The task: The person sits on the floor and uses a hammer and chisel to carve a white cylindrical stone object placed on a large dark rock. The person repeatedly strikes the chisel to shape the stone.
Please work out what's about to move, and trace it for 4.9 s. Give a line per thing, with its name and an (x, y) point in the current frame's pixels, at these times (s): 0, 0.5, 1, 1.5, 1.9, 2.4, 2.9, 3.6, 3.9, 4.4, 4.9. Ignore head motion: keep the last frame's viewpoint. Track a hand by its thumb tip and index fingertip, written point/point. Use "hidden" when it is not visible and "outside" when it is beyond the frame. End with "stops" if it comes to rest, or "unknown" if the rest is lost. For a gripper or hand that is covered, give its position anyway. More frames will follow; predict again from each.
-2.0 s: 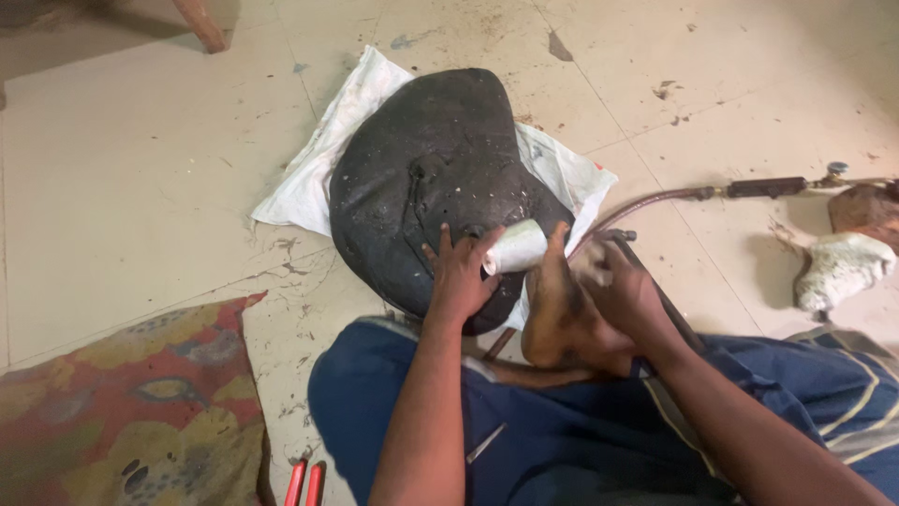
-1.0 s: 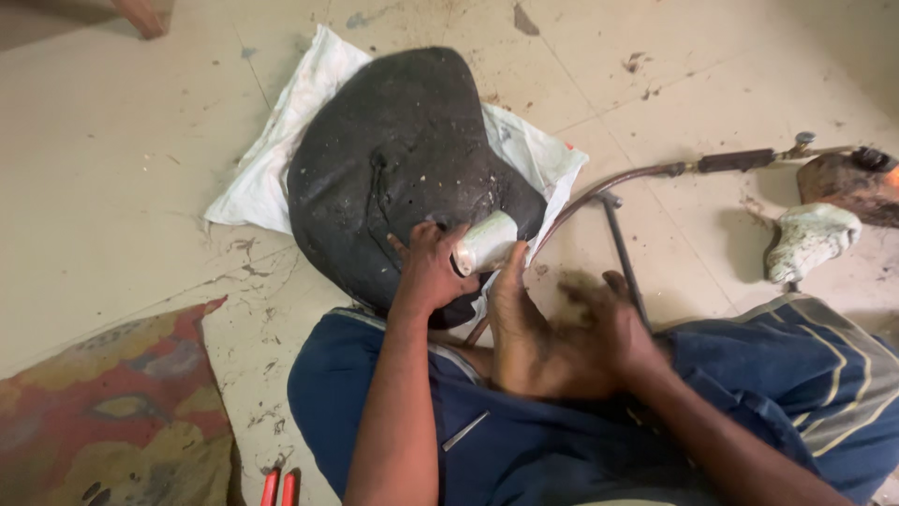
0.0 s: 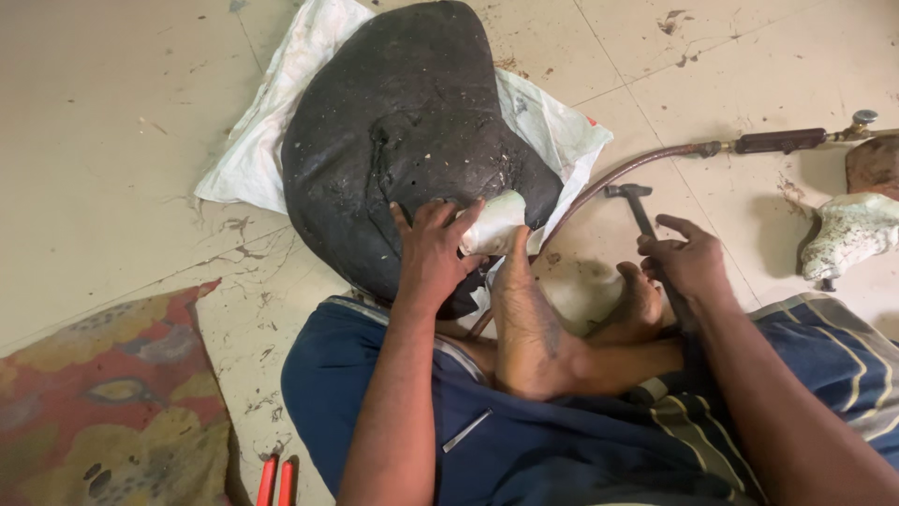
white cylindrical workpiece: (493, 224) (508, 210) (501, 211) (496, 214) (487, 221) (489, 205) stops
black-handled hammer: (657, 256) (620, 264) (616, 266) (612, 269) (603, 272) (606, 270) (619, 264) (628, 248) (582, 225) (514, 205) (508, 200)
small steel chisel: (466, 430) (466, 430) (466, 430) (466, 430) (466, 430) (466, 430) (450, 322) (429, 184) (436, 197) (444, 197) (448, 194)
left hand: (482, 262)/(478, 201) (506, 243)/(494, 184) (499, 243)/(487, 185) (495, 244)/(483, 189) (491, 249)/(481, 194) (476, 256)/(466, 178) (478, 427)/(474, 416) (439, 185)/(436, 176) (440, 193)/(436, 183) (446, 193)/(444, 183) (448, 192)/(446, 182)
right hand: (642, 241)/(655, 222) (609, 256)/(626, 229) (609, 251)/(623, 228) (607, 252)/(616, 231) (606, 256)/(615, 233) (609, 255)/(617, 234) (623, 246)/(627, 232) (620, 250)/(620, 235) (585, 248)/(585, 218) (539, 242)/(518, 195) (536, 236)/(512, 193)

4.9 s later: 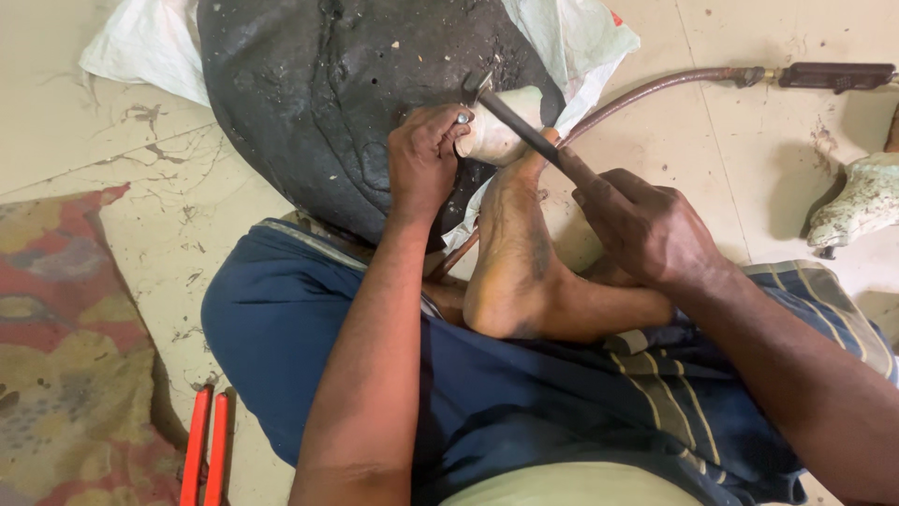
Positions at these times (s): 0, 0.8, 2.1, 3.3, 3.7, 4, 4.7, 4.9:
white cylindrical workpiece: (500, 125) (500, 125) (500, 125) (500, 125) (500, 125) (500, 125) (498, 152) (498, 148)
black-handled hammer: (556, 157) (553, 171) (564, 165) (562, 165) (533, 238) (504, 247) (501, 300) (501, 300)
small steel chisel: (461, 122) (465, 123) (466, 121) (462, 134) (437, 108) (407, 115) (426, 122) (430, 119)
left hand: (465, 125)/(465, 111) (467, 126)/(469, 115) (469, 132)/(463, 129) (467, 126)/(463, 130) (445, 114)/(445, 115) (410, 104)/(414, 101) (440, 131)/(443, 124) (442, 130)/(443, 123)
right hand: (585, 209)/(567, 151) (588, 227)/(571, 170) (590, 209)/(580, 156) (590, 208)/(577, 154) (568, 271)/(546, 218) (533, 272)/(506, 228) (499, 189)/(478, 113) (494, 189)/(479, 112)

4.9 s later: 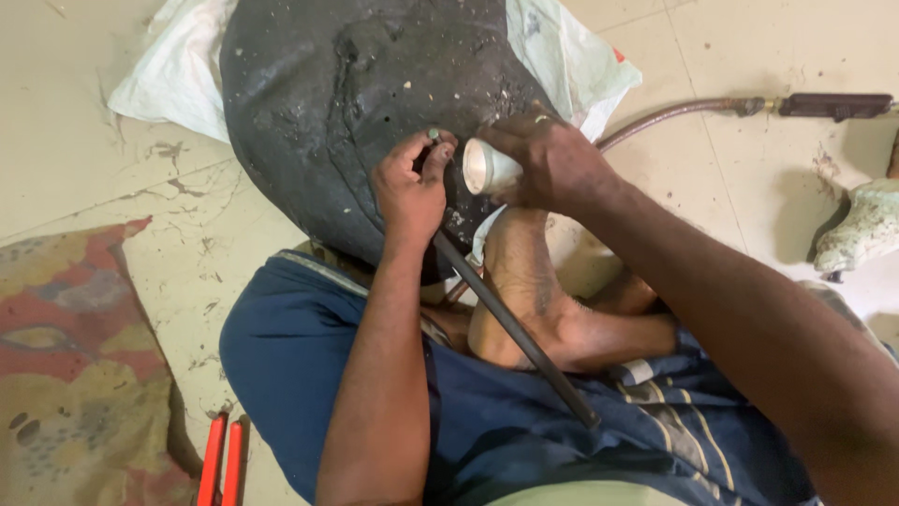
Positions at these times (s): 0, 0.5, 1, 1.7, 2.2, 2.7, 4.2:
black-handled hammer: (503, 315) (503, 315) (500, 294) (573, 200) (563, 208) (557, 202) (581, 164)
small steel chisel: (434, 141) (446, 148) (471, 147) stops
left hand: (446, 150)/(447, 143) (451, 158)/(455, 144) (473, 156)/(475, 140) (473, 157)/(472, 142) (471, 154)/(473, 138) (473, 154)/(472, 148) (474, 157)/(465, 157)
right hand: (496, 206)/(482, 133) (492, 206)/(481, 119) (525, 349)/(513, 282) (595, 255)/(596, 205) (593, 249)/(580, 199) (589, 267)/(577, 197) (597, 259)/(589, 216)

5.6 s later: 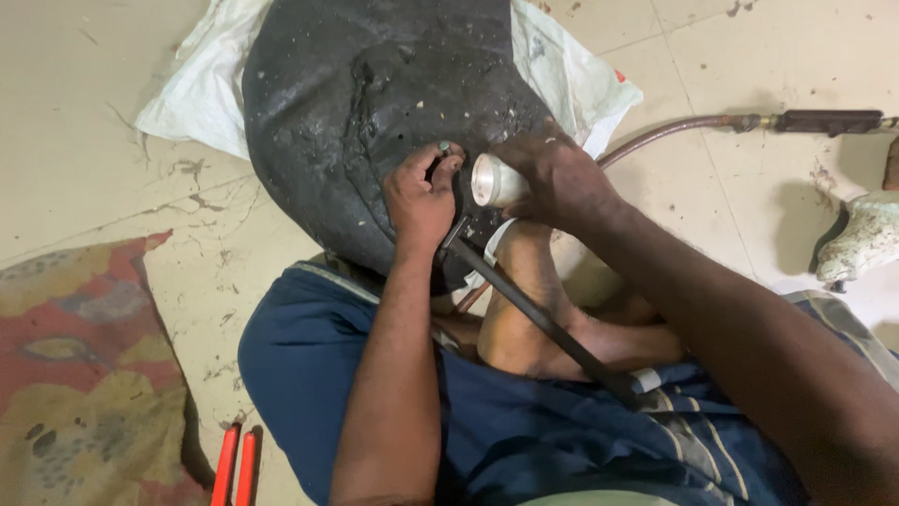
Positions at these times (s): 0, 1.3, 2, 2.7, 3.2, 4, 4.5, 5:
black-handled hammer: (534, 312) (549, 299) (597, 191) (572, 211) (594, 199) (591, 184) (596, 184) (562, 208)
small steel chisel: (444, 152) (473, 161) (476, 153) (471, 165) (477, 158) (476, 155) (467, 161) (470, 164)
left hand: (450, 162)/(451, 151) (473, 161)/(478, 148) (470, 165)/(476, 152) (476, 163)/(478, 154) (479, 170)/(473, 168) (477, 173)/(468, 176) (471, 163)/(472, 151) (469, 164)/(472, 155)
right hand: (509, 219)/(494, 147) (585, 340)/(582, 313) (607, 255)/(596, 215) (604, 265)/(597, 221) (607, 258)/(599, 210) (607, 261)/(601, 244) (609, 238)/(617, 182) (596, 253)/(581, 212)

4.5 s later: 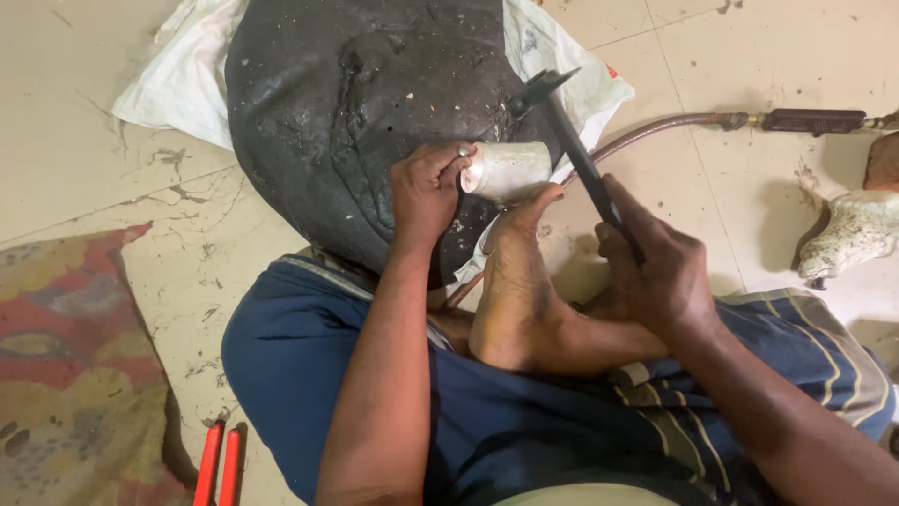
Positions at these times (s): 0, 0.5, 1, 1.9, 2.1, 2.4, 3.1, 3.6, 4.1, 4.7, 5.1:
black-handled hammer: (591, 180) (557, 204) (601, 192) (568, 200) (561, 229) (531, 305) (531, 305) (503, 282) (607, 223) (580, 218) (593, 206)
small steel chisel: (464, 155) (467, 158) (473, 148) (475, 152) (423, 122) (424, 132) (425, 133) (467, 153) (473, 154) (475, 147) (470, 158)
left hand: (468, 157)/(469, 145) (466, 158)/(469, 149) (470, 163)/(473, 157) (474, 157)/(476, 155) (426, 130)/(435, 132) (430, 136)/(431, 133) (437, 143)/(434, 136) (469, 156)/(472, 143) stops
right hand: (604, 234)/(613, 178) (590, 248)/(576, 208) (588, 259)/(581, 227) (600, 237)/(591, 203) (578, 289)/(570, 265) (547, 236)/(535, 205) (499, 209)/(498, 140) (539, 316)/(534, 270) (628, 283)/(629, 237) (597, 263)/(597, 207) (589, 272)/(596, 219)

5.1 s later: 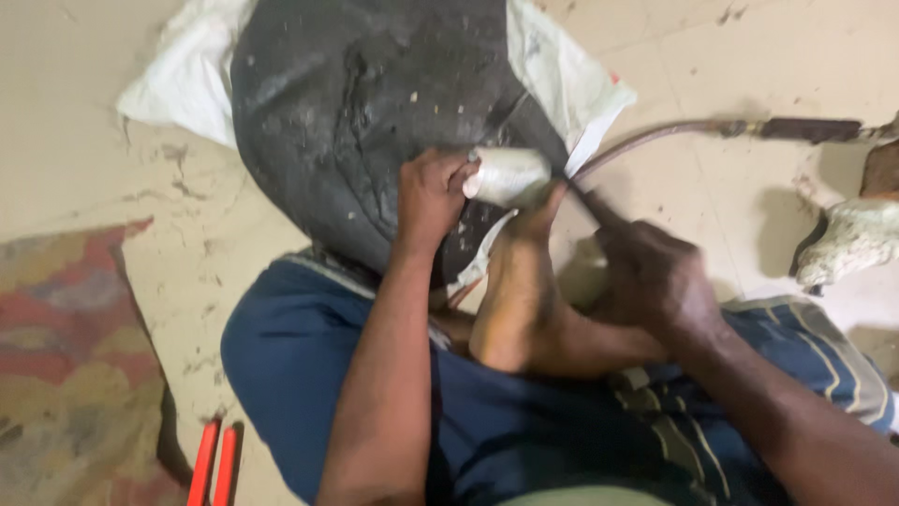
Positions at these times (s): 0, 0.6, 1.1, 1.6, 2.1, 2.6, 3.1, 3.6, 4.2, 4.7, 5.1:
white cylindrical workpiece: (507, 177) (507, 177) (507, 177) (507, 177) (507, 177) (507, 177) (507, 177) (507, 177) (482, 175) (480, 177) (475, 171)
black-handled hammer: (594, 208) (593, 194) (559, 208) (561, 208) (577, 194) (638, 181) (606, 184) (550, 220) (508, 326) stops
small steel chisel: (472, 160) (469, 160) (469, 167) (473, 156) (472, 153) (474, 149) (472, 158) (464, 176) (411, 141) (412, 143) (422, 148)
left hand: (474, 155)/(475, 144) (475, 160)/(474, 159) (473, 161)/(476, 154) (474, 164)/(473, 162) (473, 158)/(474, 147) (469, 166)/(474, 154) (470, 164)/(477, 158) (467, 163)/(471, 155) (422, 146)/(419, 142) (423, 148)/(419, 143) (433, 152)/(431, 140)
right hand: (590, 274)/(597, 221) (610, 243)/(604, 204) (592, 262)/(587, 216) (589, 261)/(586, 232) (602, 243)/(597, 190) (605, 252)/(615, 210) (599, 234)/(599, 205) (577, 250)/(565, 203) (498, 216)/(478, 155) (493, 208)/(480, 149) (487, 204)/(477, 139)

